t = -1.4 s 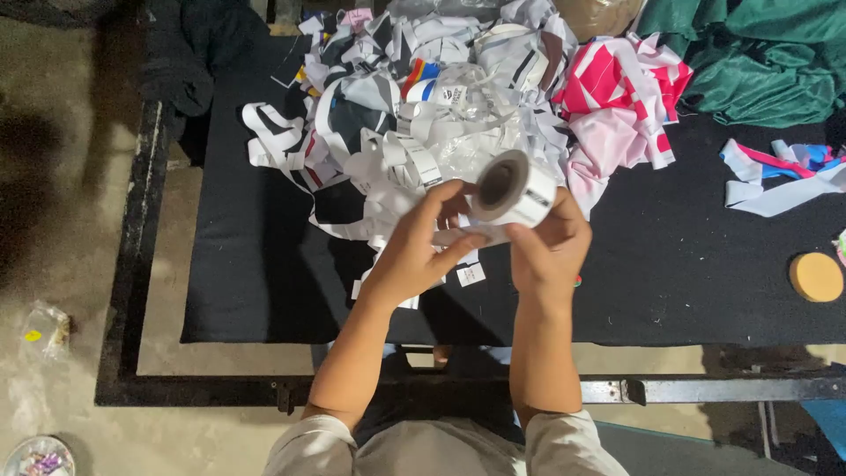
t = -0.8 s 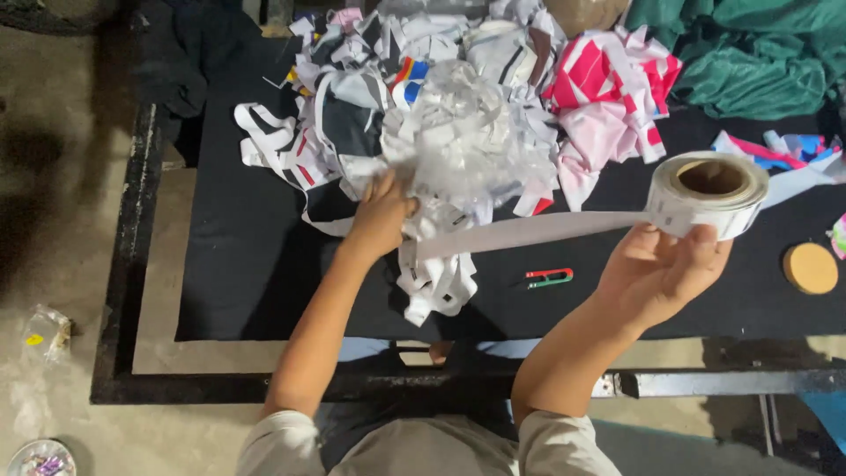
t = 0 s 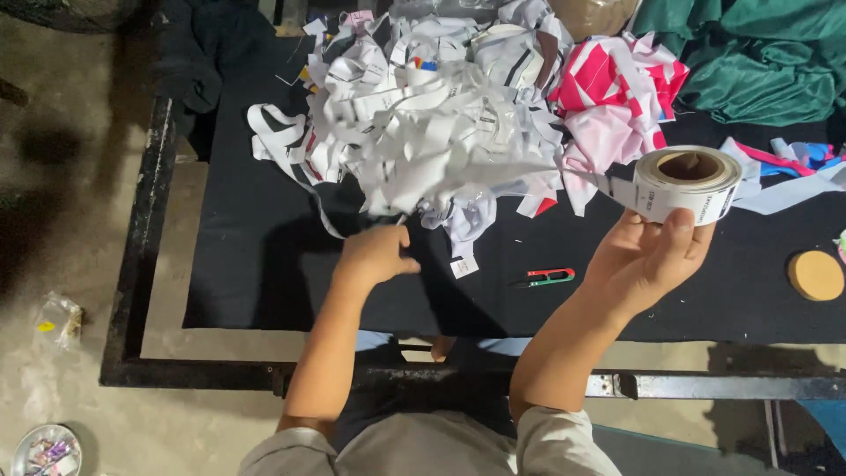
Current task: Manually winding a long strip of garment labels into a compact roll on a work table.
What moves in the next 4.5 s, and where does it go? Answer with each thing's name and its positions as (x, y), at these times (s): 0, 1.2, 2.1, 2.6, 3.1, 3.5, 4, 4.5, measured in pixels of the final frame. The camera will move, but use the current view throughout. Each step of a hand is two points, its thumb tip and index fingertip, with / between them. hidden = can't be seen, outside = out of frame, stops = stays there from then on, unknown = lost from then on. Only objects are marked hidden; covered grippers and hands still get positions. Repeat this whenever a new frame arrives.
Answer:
roll of white garment labels: (685, 184) (702, 185) (733, 204) (804, 243) (784, 226) (809, 251) (761, 200) (592, 160)
tangled strip of white garment labels: (397, 132) (376, 135) (363, 191) (357, 192) (365, 124) (368, 138) (379, 137) (370, 148)
left hand: (417, 265)/(404, 247) (390, 229)/(365, 189) (393, 193)/(396, 150) (365, 195)/(320, 162) (359, 69)/(352, 31) (307, 35)/(290, 7) (334, 169)/(343, 163) (352, 218)/(324, 134)
right hand: (683, 212)/(714, 172) (692, 209)/(706, 191) (688, 231)/(762, 215) (780, 258)/(788, 264) (752, 239)/(772, 245) (785, 260)/(793, 268) (732, 205)/(754, 215) (568, 183)/(594, 179)

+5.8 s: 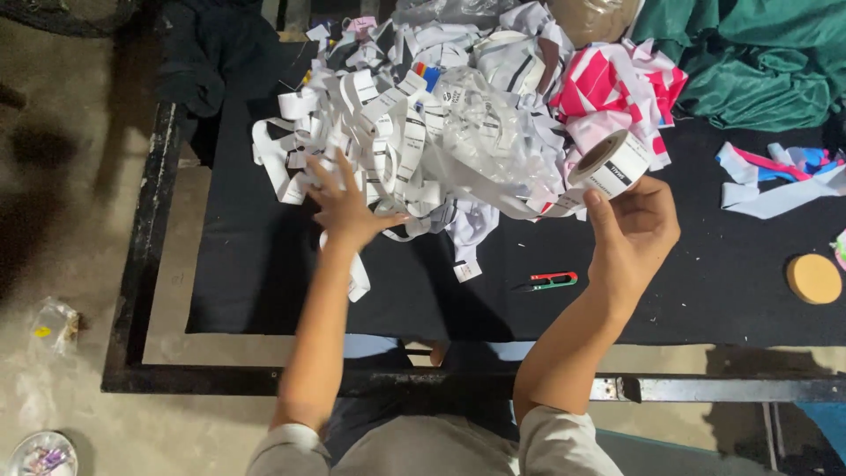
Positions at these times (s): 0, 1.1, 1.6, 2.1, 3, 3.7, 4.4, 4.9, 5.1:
roll of white garment labels: (609, 164) (600, 165) (542, 185) (510, 190) (496, 195) (484, 200) (441, 170) (464, 182) (468, 197)
tangled strip of white garment labels: (370, 148) (377, 115) (341, 169) stops
left hand: (406, 221)/(337, 151) (316, 50)/(299, 25) (499, 248)/(509, 195) (497, 227)/(489, 210) (461, 220)/(465, 180) (485, 226)/(480, 199) (435, 190)/(440, 205) (452, 201)/(454, 214) (465, 218)/(462, 232)
right hand: (586, 189)/(614, 189) (582, 190)/(609, 185) (532, 209)/(552, 198) (507, 210)/(515, 200) (473, 230)/(502, 211) (469, 231)/(493, 220) (453, 211)/(480, 170) (458, 221)/(474, 195) (468, 232)/(479, 203)

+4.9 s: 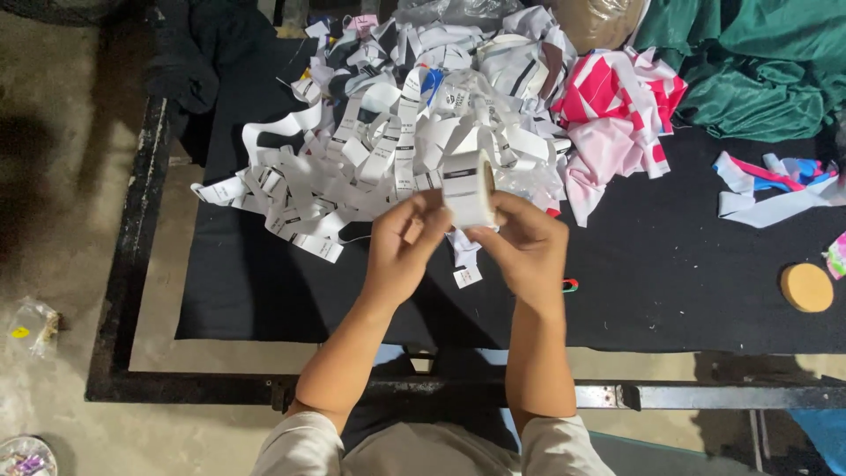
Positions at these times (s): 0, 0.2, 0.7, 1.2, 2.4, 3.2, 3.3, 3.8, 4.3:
roll of white garment labels: (468, 189) (472, 204) (471, 201) (457, 201) (422, 235) (419, 236) (412, 233) (425, 243) (399, 231)
left hand: (456, 209)/(458, 222) (469, 227)/(465, 241) (465, 224)/(463, 234) (452, 209)/(442, 237) (428, 225)/(428, 217) (431, 234)/(427, 221) (404, 216)/(418, 216) (432, 233)/(439, 234) (326, 199)/(397, 215)
right hand: (460, 229)/(477, 202) (470, 240)/(482, 210) (461, 239)/(473, 202) (455, 237)/(470, 205) (452, 250)/(447, 214) (436, 251)/(430, 219) (435, 251)/(429, 218) (433, 256)/(427, 229) (431, 251)/(426, 221)

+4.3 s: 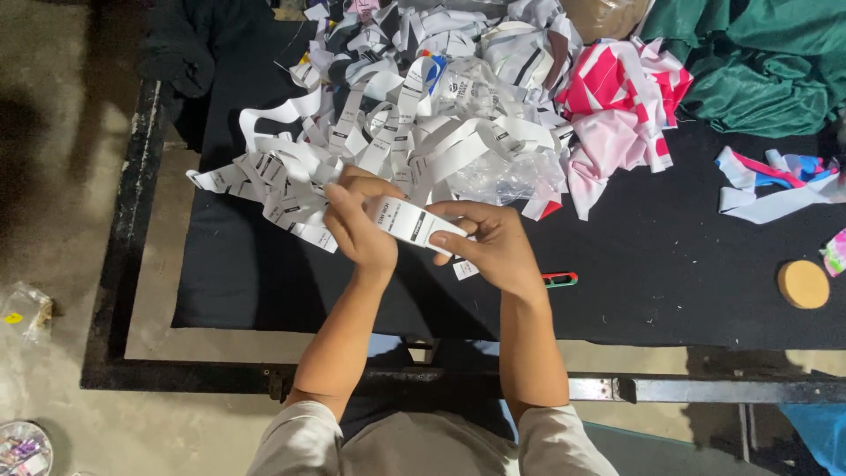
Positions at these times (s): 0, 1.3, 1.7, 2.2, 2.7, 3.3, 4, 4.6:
roll of white garment labels: (400, 221) (410, 230) (422, 234) (411, 219) (407, 217) (426, 222) stops
left hand: (327, 186)/(399, 205) (342, 192)/(406, 216) (404, 201)/(416, 220) (358, 178)/(403, 198) (348, 184)/(401, 192) (399, 191)/(426, 199) (434, 205)/(441, 207) (374, 169)/(422, 199)
right hand: (433, 241)/(428, 211) (433, 246)/(427, 215) (430, 245)/(424, 219) (428, 243)/(425, 217) (426, 241)/(424, 211) (435, 236)/(432, 206) (448, 241)/(444, 217) (443, 242)/(437, 210)

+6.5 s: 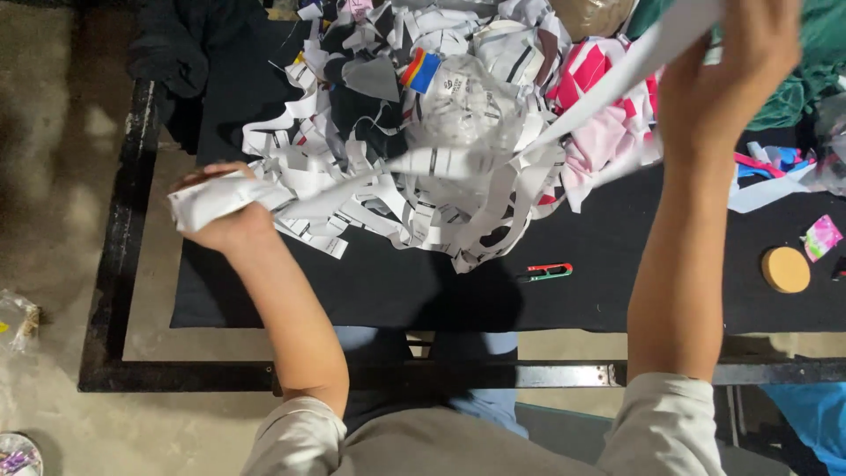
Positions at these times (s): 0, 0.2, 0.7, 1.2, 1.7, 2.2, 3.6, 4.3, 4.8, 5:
roll of white garment labels: (211, 202) (245, 205) (368, 226) (313, 195) (237, 161) (188, 136) (424, 198) (437, 199) (424, 196) (423, 196)
tangled strip of white garment labels: (390, 192) (393, 197) (332, 184) (377, 202) (381, 195) (377, 207) (323, 185) stops
left hand: (168, 195)/(184, 189) (171, 193)/(225, 188) (308, 214)/(379, 212) (235, 178)/(318, 179) (151, 148)/(202, 155) (131, 139)/(157, 128) (386, 169)/(430, 181) (432, 206)/(442, 177) (423, 205)/(430, 167) (421, 205)/(427, 167)
right hand: (712, 27)/outside (746, 27)/outside (426, 230)/(424, 172) (435, 228)/(431, 209) (616, 152)/(612, 163) (616, 226)/(613, 213) (440, 211)/(433, 201) (467, 202)/(448, 191) (476, 202)/(481, 201) (477, 204)/(482, 208)

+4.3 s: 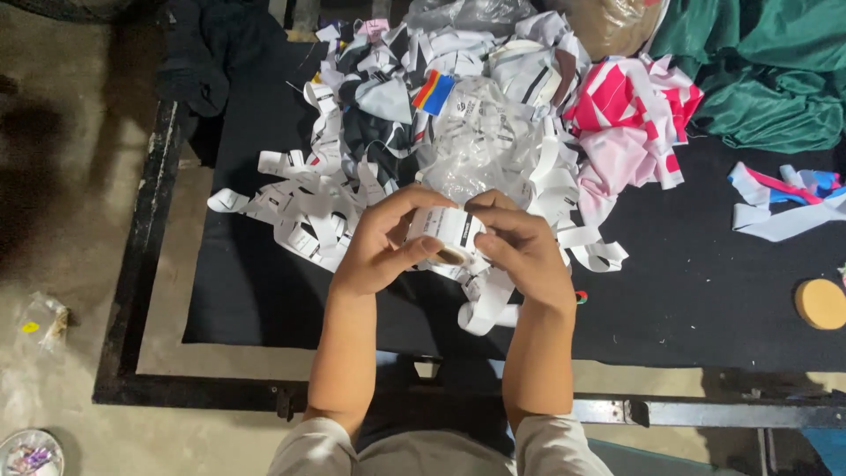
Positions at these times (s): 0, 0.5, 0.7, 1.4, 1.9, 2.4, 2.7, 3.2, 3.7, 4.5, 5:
roll of white garment labels: (446, 234) (433, 230) (431, 229) (463, 236) (444, 240) (453, 232) (446, 254) (448, 242) (448, 236) (430, 243) (429, 229)
left hand: (440, 243)/(451, 212) (431, 241)/(439, 202) (429, 240)/(436, 202) (447, 240)/(468, 207) (463, 268)/(455, 218) (464, 253)/(461, 208) (471, 279)/(465, 235) (458, 266)/(462, 224) (467, 255)/(463, 219) (448, 246)/(440, 226) (387, 197)/(426, 200)
right hand: (476, 237)/(457, 224) (486, 236)/(491, 235) (487, 237)/(493, 241) (492, 252)/(482, 227) (468, 251)/(459, 223) (469, 253)/(464, 224) (463, 262)/(456, 235) (473, 262)/(461, 233) (469, 250)/(459, 216) (451, 258)/(445, 232) (451, 251)/(448, 222)

